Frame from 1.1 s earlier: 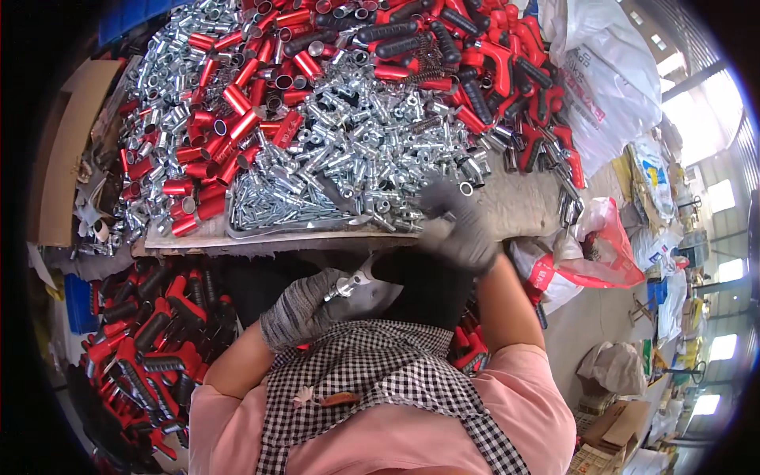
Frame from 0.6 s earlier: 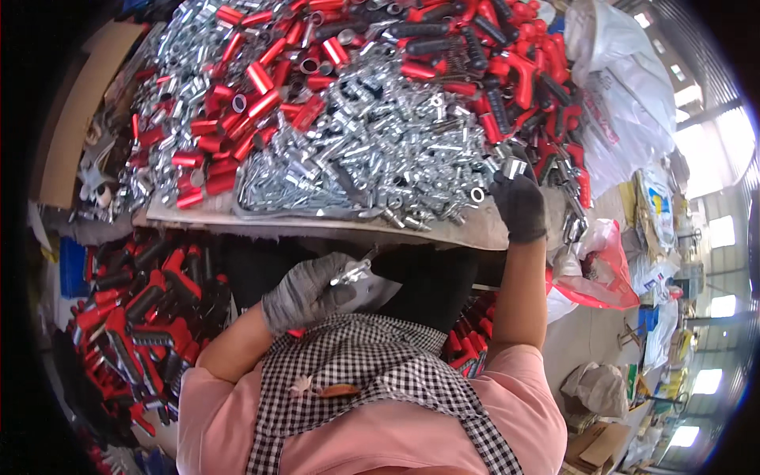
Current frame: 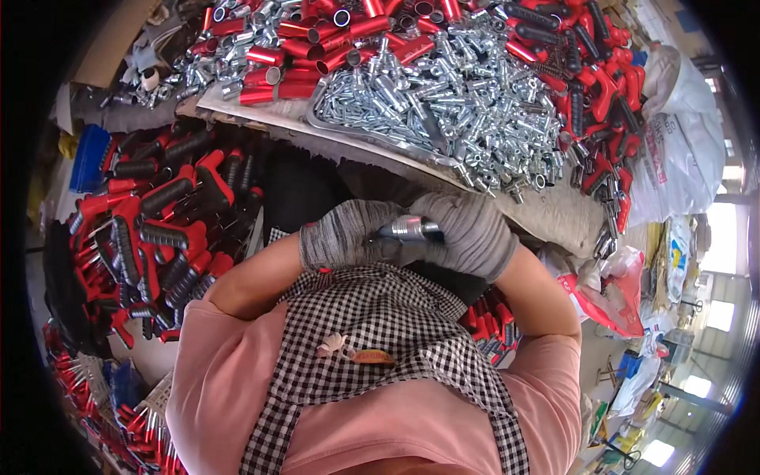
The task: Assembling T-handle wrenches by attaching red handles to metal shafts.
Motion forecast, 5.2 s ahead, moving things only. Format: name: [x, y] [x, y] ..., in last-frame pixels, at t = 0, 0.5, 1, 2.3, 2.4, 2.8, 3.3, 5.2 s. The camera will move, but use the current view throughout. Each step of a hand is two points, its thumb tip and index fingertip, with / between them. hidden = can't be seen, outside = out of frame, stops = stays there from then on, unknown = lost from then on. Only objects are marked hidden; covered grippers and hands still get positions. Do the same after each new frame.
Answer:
red-handled tool with metal shaft: [378, 233] [380, 238] [385, 241] [370, 231] [374, 231] [392, 258] [374, 238] hidden
silver metal sleeve with nozzle tip: [413, 227] [420, 234] [426, 238] [409, 228] [408, 230] [405, 268] [392, 215] hidden
left hand: [398, 255]/[408, 220] [402, 256]/[410, 228] [407, 260]/[418, 228] [403, 235]/[408, 206] [404, 229]/[408, 204] [427, 239]/[434, 209] [400, 234]/[402, 217] [395, 238]/[396, 231]
right hand: [408, 254]/[416, 211] [428, 241]/[432, 178] [434, 253]/[441, 198] [362, 228]/[373, 215] [362, 247]/[373, 218] [381, 294]/[372, 276] [389, 260]/[404, 200] [386, 200]/[378, 198]

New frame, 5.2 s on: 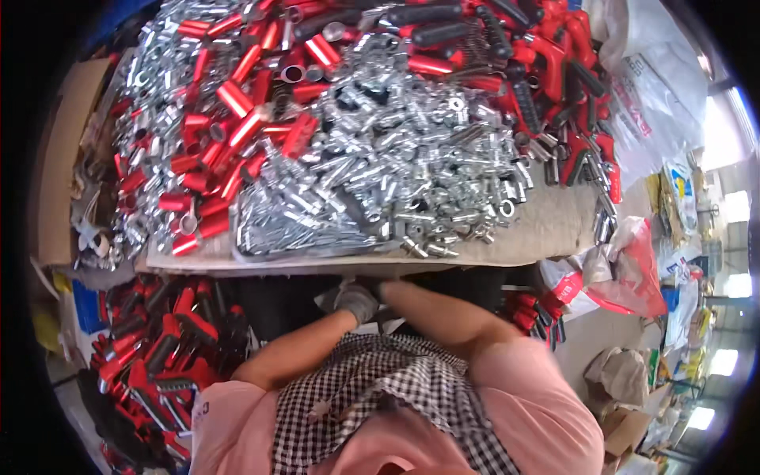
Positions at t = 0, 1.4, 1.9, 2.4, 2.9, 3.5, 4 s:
red-handled tool with metal shaft: hidden [416, 341] [542, 398] hidden hidden hidden hidden
silver metal sleeve with nozzle tip: hidden [342, 309] [494, 363] hidden hidden hidden hidden
left hand: [379, 298]/[379, 289] [325, 272]/[338, 288] [429, 315]/[446, 293] [433, 332]/[431, 324] [404, 312]/[403, 297] [333, 259]/[326, 240] [276, 78]/[280, 63]
right hand: [361, 258]/[353, 257] [439, 348]/[413, 347] [560, 430]/[566, 399] [479, 372]/[484, 369] [471, 372]/[466, 365] [456, 206]/[449, 190] [339, 189]/[333, 170]

